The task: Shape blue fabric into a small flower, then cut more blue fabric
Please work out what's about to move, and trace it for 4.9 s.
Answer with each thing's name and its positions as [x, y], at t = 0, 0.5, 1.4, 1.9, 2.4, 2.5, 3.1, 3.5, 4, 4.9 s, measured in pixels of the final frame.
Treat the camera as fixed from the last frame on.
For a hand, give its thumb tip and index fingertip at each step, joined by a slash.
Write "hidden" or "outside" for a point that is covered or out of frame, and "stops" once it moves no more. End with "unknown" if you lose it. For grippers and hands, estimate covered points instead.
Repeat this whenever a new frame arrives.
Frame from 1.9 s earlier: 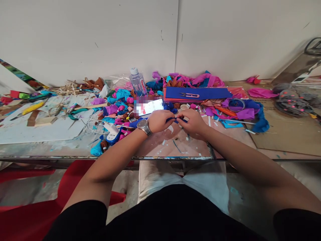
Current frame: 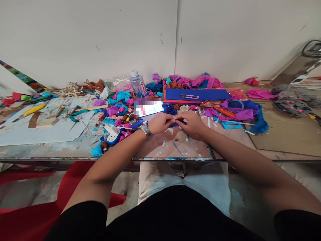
left hand: [176, 121]/[171, 126] [176, 122]/[173, 126] [179, 119]/[174, 125] [178, 119]/[174, 124] stops

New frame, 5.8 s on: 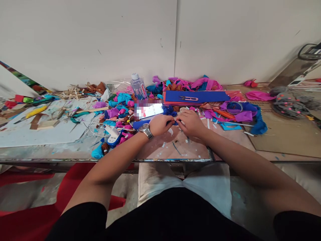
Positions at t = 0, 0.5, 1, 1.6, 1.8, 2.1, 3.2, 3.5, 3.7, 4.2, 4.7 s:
left hand: [173, 122]/[173, 123] [173, 122]/[173, 123] [172, 122]/[172, 123] [171, 122]/[172, 122] [170, 122]/[171, 122] [168, 122]/[171, 121] [163, 119]/[168, 119] [161, 117]/[167, 118] [161, 117]/[166, 119] [169, 123]/[172, 124] [164, 116]/[166, 118]

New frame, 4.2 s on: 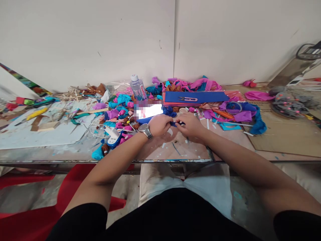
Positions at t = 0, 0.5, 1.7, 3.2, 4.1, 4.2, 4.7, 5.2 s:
dark blue fabric strip: [172, 123] [171, 119] [172, 116] [172, 123] stops
left hand: [169, 124]/[172, 124] [164, 117]/[166, 118] [164, 114]/[164, 116] [173, 122]/[172, 124] [173, 122]/[173, 124] [174, 123]/[174, 125] [174, 123]/[174, 124] [173, 124]/[172, 126]
right hand: [176, 124]/[176, 125] [179, 120]/[179, 121] [182, 116]/[182, 117] [175, 123]/[174, 122] [176, 123]/[175, 123] stops

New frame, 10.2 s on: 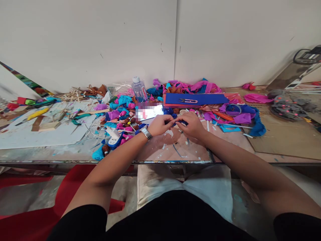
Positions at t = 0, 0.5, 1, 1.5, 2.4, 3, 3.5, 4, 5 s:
left hand: [177, 121]/[174, 125] [176, 123]/[174, 125] [175, 123]/[175, 124] [175, 123]/[174, 123] [176, 124]/[175, 125] [173, 124]/[173, 124] [174, 123]/[173, 123] [174, 124]/[175, 124] [172, 126]/[173, 129]

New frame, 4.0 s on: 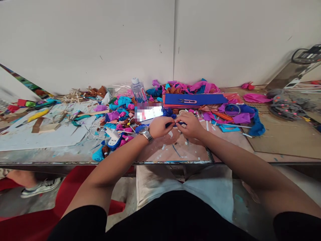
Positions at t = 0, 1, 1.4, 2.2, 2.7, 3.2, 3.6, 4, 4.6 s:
left hand: [173, 124]/[174, 125] [172, 126]/[173, 129] [172, 129]/[172, 132] [176, 124]/[171, 129] [175, 125]/[171, 129] [174, 123]/[172, 127] [174, 124]/[172, 126] [174, 123]/[174, 124] [175, 124]/[175, 124]

